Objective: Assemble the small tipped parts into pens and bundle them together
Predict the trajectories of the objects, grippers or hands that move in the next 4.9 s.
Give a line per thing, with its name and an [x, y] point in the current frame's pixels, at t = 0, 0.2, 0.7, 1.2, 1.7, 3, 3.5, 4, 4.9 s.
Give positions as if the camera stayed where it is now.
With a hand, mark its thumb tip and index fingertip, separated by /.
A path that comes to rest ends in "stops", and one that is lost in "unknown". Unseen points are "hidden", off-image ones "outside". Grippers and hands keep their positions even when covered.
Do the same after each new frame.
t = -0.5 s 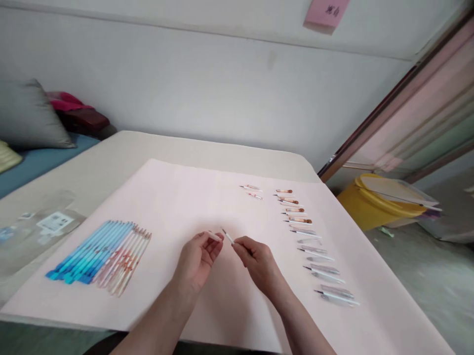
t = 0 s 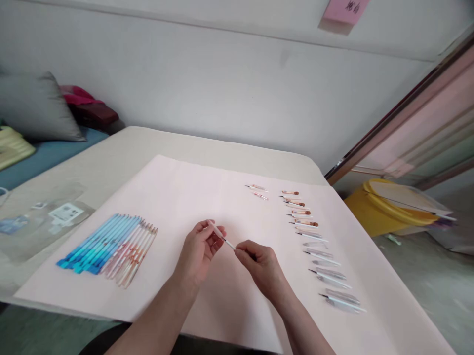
white pen refill with dark tip: [229, 244] [230, 243] [229, 242] [241, 250] [243, 256] [216, 226] [214, 224] hidden hidden
pale pink pen front section: [217, 232] [219, 230] [218, 230] [232, 240] [232, 242] [201, 218] [197, 216] [210, 224] [212, 225]
pink patterned pen barrel: [261, 196] [261, 196] [261, 196] [261, 196] [261, 196] [246, 213] [236, 236] [235, 240] [235, 240]
left hand: [214, 225]/[213, 223] [218, 224]/[217, 221] [218, 225]/[216, 222] [238, 241]/[234, 240] [238, 242]/[237, 245] [206, 219]/[201, 218] [201, 217]/[196, 217] [213, 223]/[211, 223] [214, 224]/[212, 225]
right hand: [238, 250]/[238, 260] [239, 248]/[239, 259] [238, 249]/[239, 261] [248, 238]/[245, 247] [251, 238]/[242, 240] [250, 217]/[249, 223] [244, 241]/[241, 241] [246, 245]/[244, 245] [246, 243]/[245, 244]

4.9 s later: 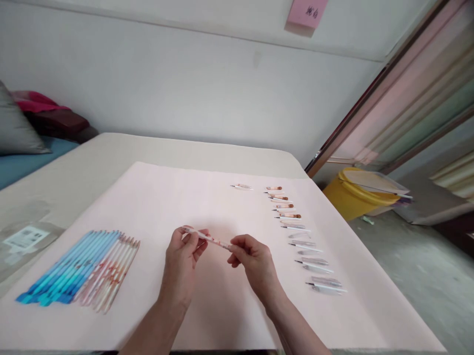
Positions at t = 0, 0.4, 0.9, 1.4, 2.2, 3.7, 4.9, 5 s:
pale pink pen front section: [195, 232] [196, 232] [193, 231] [193, 232] [194, 230] [197, 231] [140, 249] [140, 249]
pink patterned pen barrel: [220, 244] [221, 244] [218, 245] [214, 246] [215, 244] [211, 257] [127, 277] [127, 277]
left hand: [197, 231]/[196, 231] [199, 230]/[197, 230] [195, 229]/[193, 231] [195, 229]/[189, 220] [195, 228]/[187, 219] [197, 229]/[192, 220] [216, 248]/[218, 244] [214, 247]/[218, 243]
right hand: [231, 245]/[230, 246] [231, 246]/[228, 244] [228, 248]/[224, 250] [226, 250]/[223, 253] [227, 249]/[224, 253] [218, 255]/[216, 261] [229, 239]/[226, 241] [232, 236]/[229, 238]

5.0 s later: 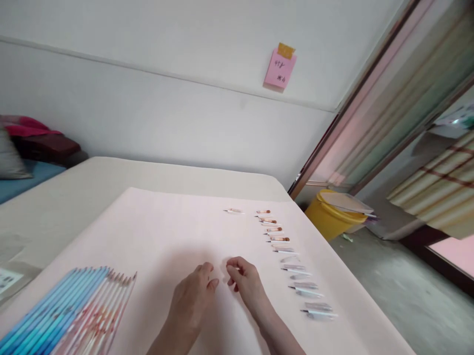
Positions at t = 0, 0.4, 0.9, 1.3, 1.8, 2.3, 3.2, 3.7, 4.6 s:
white pen refill with dark tip: [232, 211] [232, 211] [226, 212] [225, 237] [226, 276] [235, 279] [231, 271] stops
cream pen front section: hidden hidden hidden hidden [244, 274] [244, 274] [257, 285] [247, 291] [244, 283]
left hand: [212, 279]/[215, 275] [210, 276]/[214, 272] [205, 295]/[213, 281] [206, 296]/[213, 285] [211, 304]/[215, 296] [214, 295]/[214, 290] [218, 278]/[215, 273] [215, 277]/[214, 276] [215, 280]/[211, 274]
right hand: [228, 266]/[225, 268] [236, 222]/[233, 218] [233, 215]/[228, 213] [231, 240]/[226, 235] [233, 278]/[224, 268] [253, 281]/[249, 281] [240, 282]/[239, 287] [245, 275]/[242, 278] [243, 269]/[240, 273]

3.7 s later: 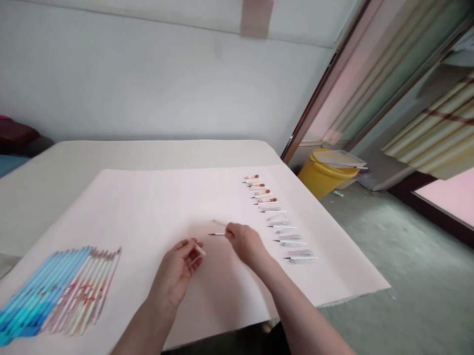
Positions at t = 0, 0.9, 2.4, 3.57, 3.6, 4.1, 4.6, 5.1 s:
white pen refill with dark tip: [218, 235] [218, 235] [207, 237] [194, 239] [194, 239] [196, 241] [170, 230] [170, 233]
cream pen front section: [199, 248] [198, 241] [160, 235] [155, 231] [155, 231] [162, 237] [138, 230] [133, 234]
cream and orange patterned pen barrel: [220, 223] [220, 223] [220, 223] [220, 223] [220, 223] [220, 223] [220, 223] [194, 244]
left hand: [196, 241]/[196, 241] [196, 244]/[193, 239] [172, 233]/[169, 232] [171, 229]/[168, 225] [172, 229]/[169, 226] [188, 234]/[188, 233] [161, 229]/[156, 227] [158, 231]/[153, 229]
right hand: [228, 236]/[227, 239] [228, 231]/[226, 235] [219, 248]/[221, 246] [211, 244]/[208, 250] [211, 244]/[208, 250] [208, 244]/[206, 251] [209, 241]/[209, 244] [202, 246]/[204, 247]

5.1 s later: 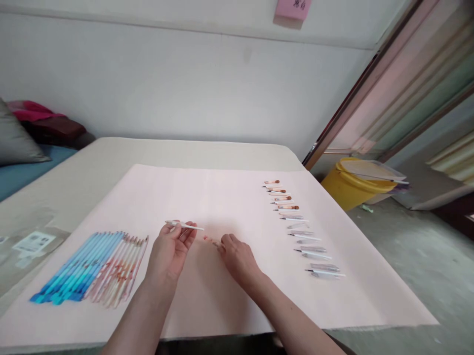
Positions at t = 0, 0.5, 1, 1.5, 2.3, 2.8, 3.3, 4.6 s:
cream pen front section: [176, 223] [180, 223] [193, 226] stops
left hand: [184, 225]/[180, 222] [188, 224]/[184, 222] [200, 226]/[197, 226] stops
right hand: [222, 245]/[223, 245] [228, 240]/[228, 241] [230, 242]/[227, 243] [230, 240]/[228, 247] [228, 240]/[226, 243] [227, 240]/[223, 242] [228, 240]/[225, 238] [224, 244]/[224, 242]

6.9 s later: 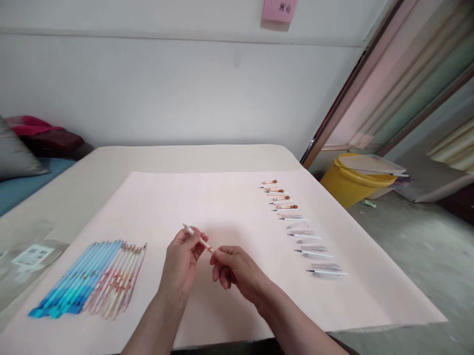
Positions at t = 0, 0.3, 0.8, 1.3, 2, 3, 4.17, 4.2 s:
right hand: [216, 253]/[213, 265] [214, 251]/[215, 263] [215, 249]/[213, 261] [215, 249]/[213, 261] [214, 250]/[213, 263] [215, 263]/[209, 256] [216, 258]/[212, 257] [216, 258]/[213, 257]

